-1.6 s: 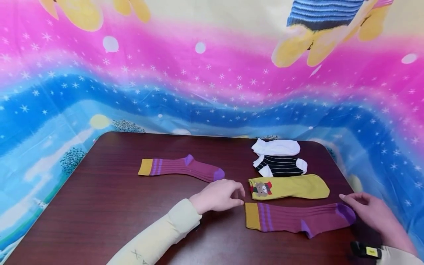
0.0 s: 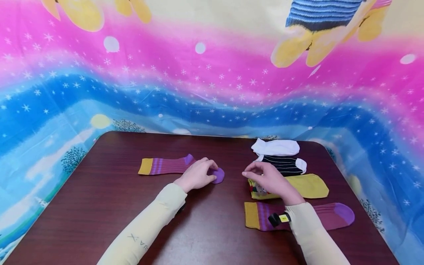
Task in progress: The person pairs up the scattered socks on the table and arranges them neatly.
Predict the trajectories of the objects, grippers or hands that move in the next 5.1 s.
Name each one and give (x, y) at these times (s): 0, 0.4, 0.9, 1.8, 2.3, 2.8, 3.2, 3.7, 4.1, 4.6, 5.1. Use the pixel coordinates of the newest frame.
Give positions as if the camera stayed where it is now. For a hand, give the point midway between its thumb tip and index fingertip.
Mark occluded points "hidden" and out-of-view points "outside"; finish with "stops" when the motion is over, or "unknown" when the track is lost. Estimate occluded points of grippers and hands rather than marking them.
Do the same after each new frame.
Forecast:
purple sock with yellow cuff: (180, 165) (180, 165) (180, 165) (180, 165) (184, 165) (183, 167) (186, 166) (190, 159) (190, 158) (192, 152) (194, 151)
left hand: (219, 174) (199, 164) (167, 151) (159, 165) (157, 169) (149, 170) (149, 164) (155, 153) (156, 150) (159, 145) (156, 142)
right hand: (247, 174) (232, 170) (221, 162) (215, 170) (217, 175) (220, 177) (220, 178) (224, 169) (225, 164) (228, 159) (234, 150)

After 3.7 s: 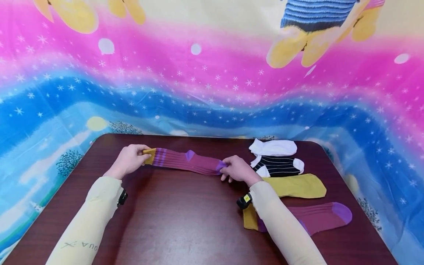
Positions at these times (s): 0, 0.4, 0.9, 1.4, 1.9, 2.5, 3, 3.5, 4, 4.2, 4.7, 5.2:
purple sock with yellow cuff: (185, 161) (186, 160) (187, 154) (189, 153) (189, 160) (190, 165) (194, 163) (201, 162) (209, 164) (216, 166) (228, 169) (241, 173)
left hand: (152, 155) (153, 152) (156, 147) (153, 144) (156, 147) (157, 144) (158, 144) (163, 154) (172, 157) (177, 158) (188, 161) (198, 167)
right hand: (221, 171) (223, 166) (225, 160) (231, 151) (230, 155) (232, 154) (238, 152) (248, 151) (256, 150) (262, 149) (273, 148) (289, 151)

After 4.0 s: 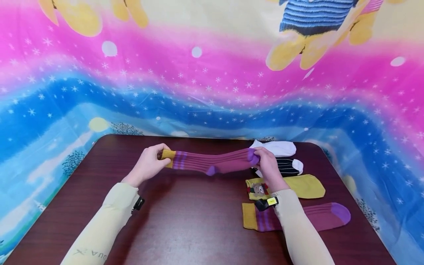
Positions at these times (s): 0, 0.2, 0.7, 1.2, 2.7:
purple sock with yellow cuff: (210, 163) (217, 165) (229, 168) (242, 172) hidden
left hand: (172, 158) (178, 159) (189, 162) (198, 167) unknown
right hand: (256, 151) (261, 150) (273, 149) (289, 152) unknown

